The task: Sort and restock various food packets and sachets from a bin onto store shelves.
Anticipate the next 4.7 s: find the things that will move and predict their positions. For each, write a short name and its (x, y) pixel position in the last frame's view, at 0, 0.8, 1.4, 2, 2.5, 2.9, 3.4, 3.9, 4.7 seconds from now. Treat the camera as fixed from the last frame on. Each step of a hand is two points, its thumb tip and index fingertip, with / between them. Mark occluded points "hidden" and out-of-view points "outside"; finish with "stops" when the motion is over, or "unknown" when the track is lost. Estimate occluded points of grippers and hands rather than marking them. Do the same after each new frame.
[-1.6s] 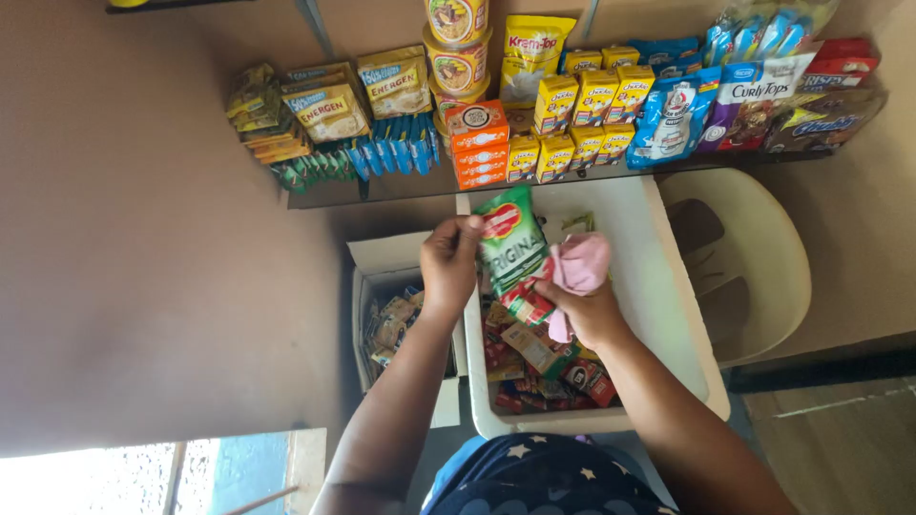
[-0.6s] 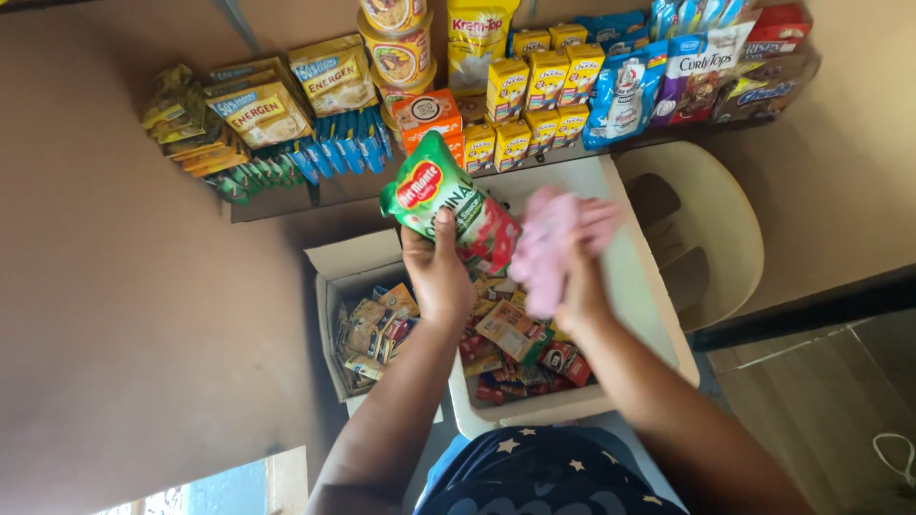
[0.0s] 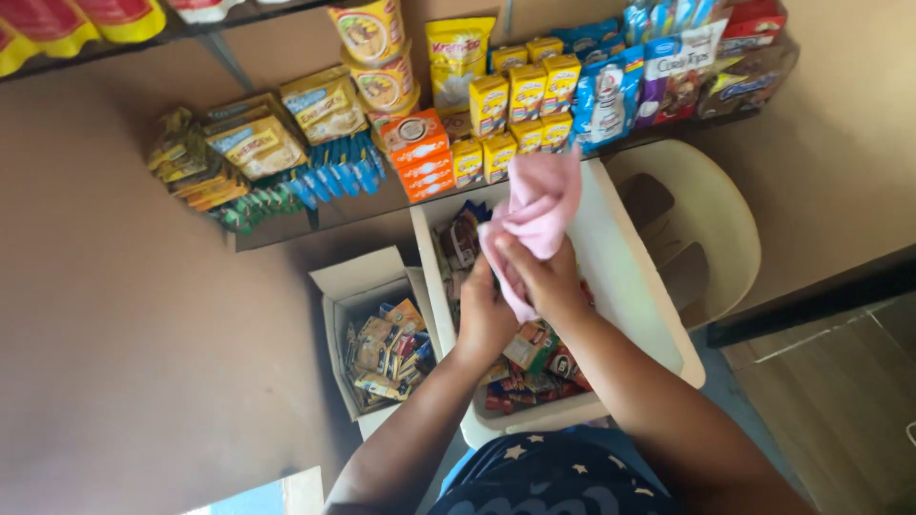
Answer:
green Del Monte tomato sauce pouch: (499, 216) (596, 207) outside outside outside outside outside outside hidden
pink cloth: (534, 222) (540, 335) stops
left hand: (532, 279)/(510, 242) (590, 187)/(599, 179) outside outside outside outside outside outside (566, 183)/(564, 171)
right hand: (506, 246)/(513, 220) (649, 218)/(608, 172) (807, 26)/(789, 1) outside outside outside outside outside (619, 168)/(610, 150)

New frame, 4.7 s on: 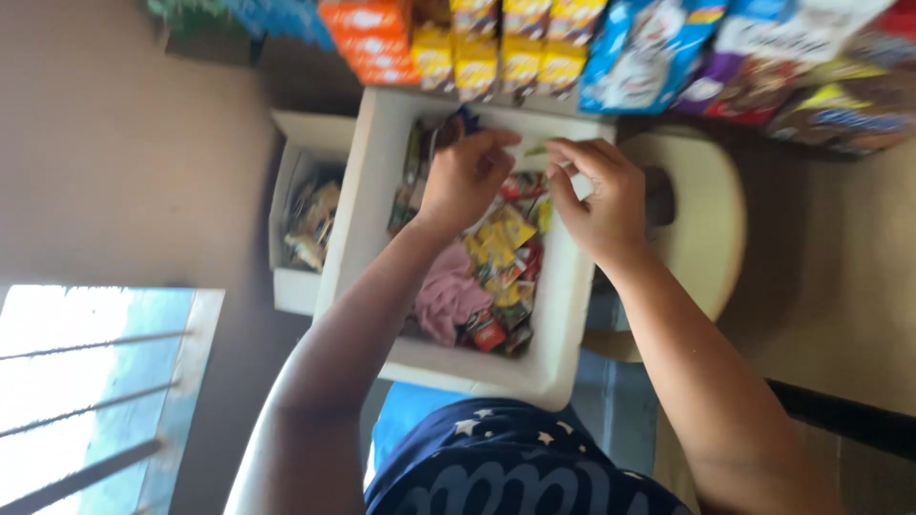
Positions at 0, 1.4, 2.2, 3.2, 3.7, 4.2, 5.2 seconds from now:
pink cloth: (449, 292) (505, 283) (519, 281) (432, 183) (508, 181) (493, 156) (354, 213)
McCormick Menudo recipe mix packet: hidden (439, 265) (453, 275) (402, 133) (389, 214) (413, 224) (363, 139)
left hand: (507, 155)/(514, 140) (482, 254)/(482, 254) (437, 315)/(467, 281) (393, 174)/(430, 159) (349, 191)/(406, 182) (382, 223)/(433, 210) (308, 172)/(399, 157)
right hand: (555, 169)/(549, 141) (509, 274)/(517, 262) (522, 264)/(519, 262) (412, 206)/(420, 168) (493, 177)/(507, 148) (468, 154)/(469, 135) (312, 247)/(320, 190)

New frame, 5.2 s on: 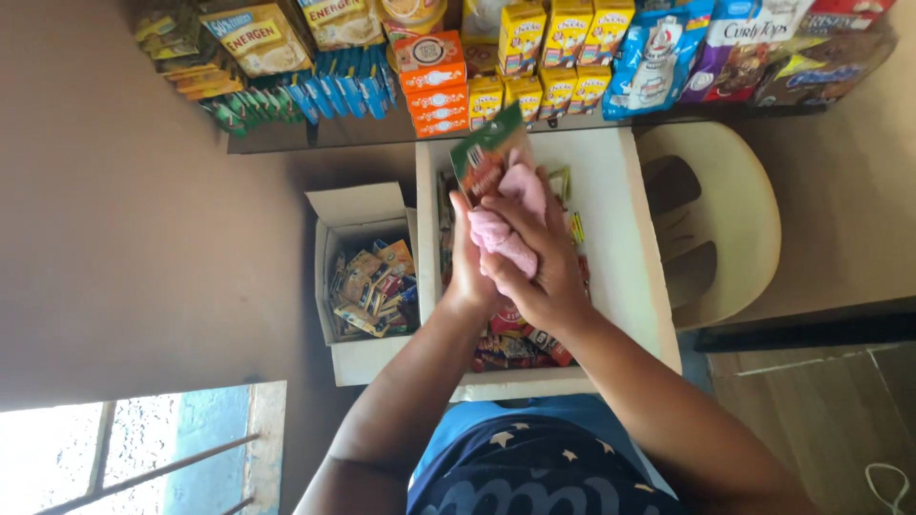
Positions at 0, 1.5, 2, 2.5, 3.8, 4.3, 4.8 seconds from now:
pink cloth: (508, 222) (512, 279) stops
McCormick Menudo recipe mix packet: (494, 160) (545, 101) outside outside outside outside outside
left hand: (450, 197)/(520, 171) (490, 110)/(486, 93) outside outside outside (487, 7)/outside (489, 32)/outside
right hand: (490, 256)/(497, 201) (586, 116)/(577, 96) outside outside outside (503, 10)/outside (535, 50)/(537, 21)

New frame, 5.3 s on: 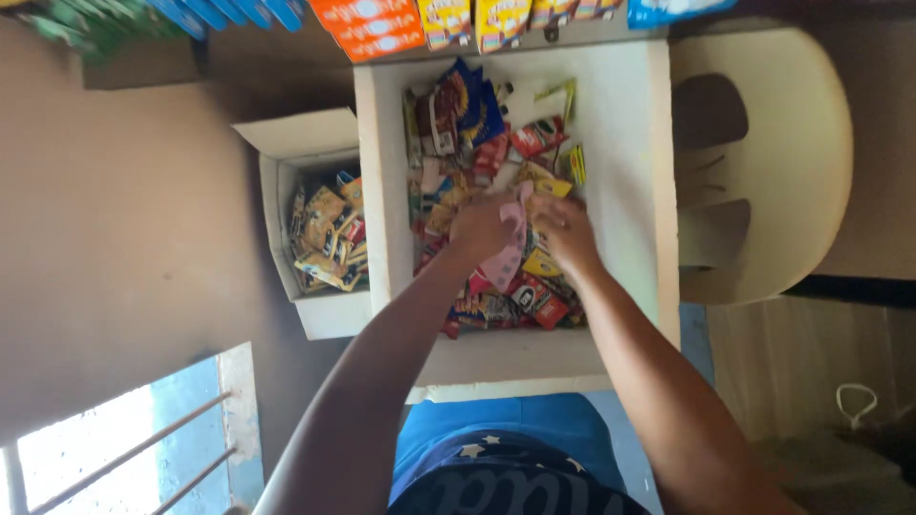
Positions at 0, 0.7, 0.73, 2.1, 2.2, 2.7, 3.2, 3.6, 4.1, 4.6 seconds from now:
pink cloth: (508, 240) (538, 282) (541, 281) (549, 251) (549, 244) (541, 251) (537, 253) (547, 251) (544, 196) (465, 186)
blue sunflower seeds packet: hidden hidden hidden (478, 308) (478, 308) (478, 305) (478, 303) (478, 300) (527, 292) (454, 320)
left hand: (511, 220)/(513, 202) (523, 259)/(521, 254) (527, 258)/(525, 253) (470, 265)/(471, 251) (466, 249)/(467, 238) (481, 312)/(493, 295) (497, 308)/(493, 306) (494, 280)/(480, 254) (528, 226)/(556, 235) (390, 175)/(506, 192)
right hand: (537, 216)/(535, 200) (533, 234)/(540, 221) (539, 233)/(542, 219) (544, 259)/(558, 217) (547, 252)/(559, 209) (541, 250)/(554, 219) (539, 264)/(545, 228) (549, 247)/(566, 217) (543, 236)/(556, 199) (452, 263)/(423, 234)

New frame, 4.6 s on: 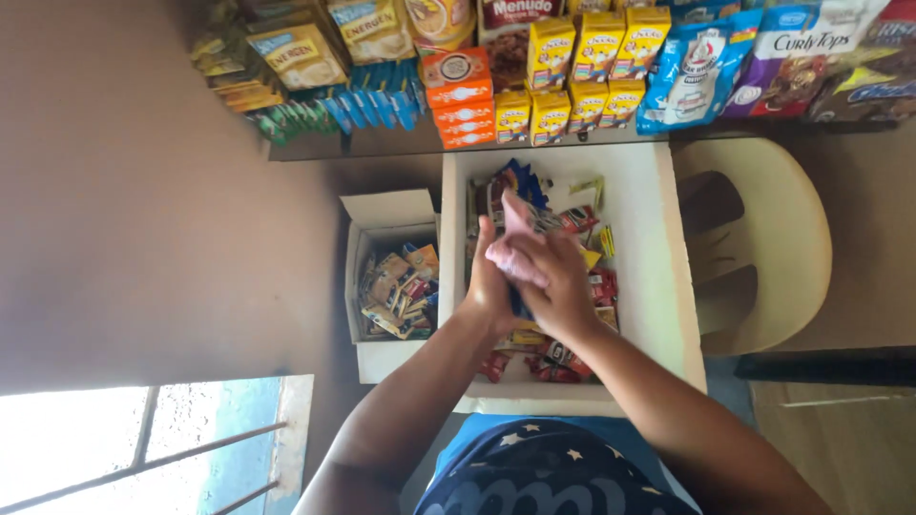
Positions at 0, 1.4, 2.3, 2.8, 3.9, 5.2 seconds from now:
pink cloth: (515, 243) (645, 210) (573, 295) (547, 337) stops
blue sunflower seeds packet: (517, 298) (567, 241) (591, 240) (561, 258) (406, 144) (397, 103)
left hand: (481, 214)/(549, 224) (568, 263)/(566, 253) (568, 248)/(592, 234) (541, 257)/(546, 252) (382, 168)/(382, 168) (382, 117)/(377, 117)
right hand: (516, 265)/(503, 240) (665, 237)/(682, 192) (609, 330)/(616, 300) (597, 291)/(587, 255) (458, 180)/(463, 149) (411, 169)/(419, 130)

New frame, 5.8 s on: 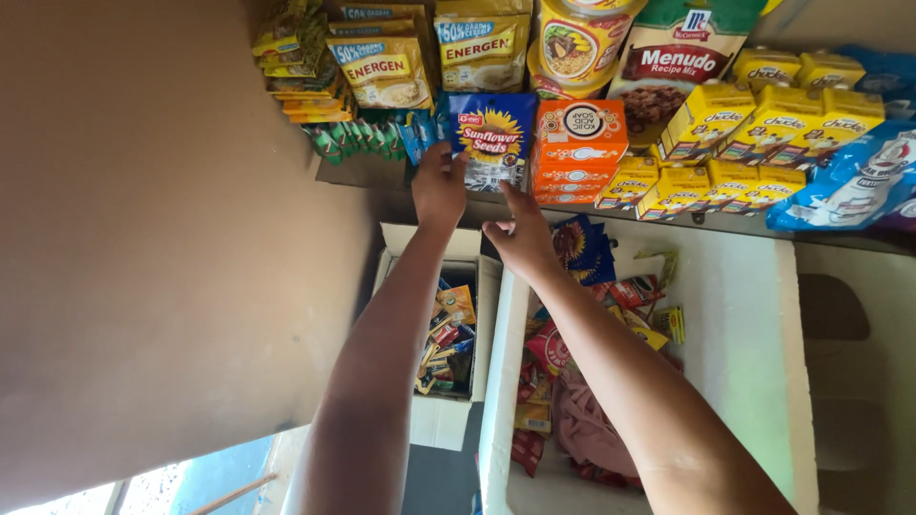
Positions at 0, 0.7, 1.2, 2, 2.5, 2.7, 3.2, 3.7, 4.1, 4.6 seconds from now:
blue sunflower seeds packet: (488, 142) (484, 131) (523, 194) (872, 216) outside outside outside outside outside outside
left hand: (465, 153)/(451, 145) (465, 171)/(450, 169) (505, 252)/(496, 246) (839, 210)/(823, 192) outside outside outside (915, 173)/outside outside (836, 375)/(862, 348)
right hand: (485, 223)/(502, 177) (493, 230)/(505, 189) (559, 255)/(584, 208) (890, 247)/(884, 232) outside outside outside outside outside (906, 364)/outside

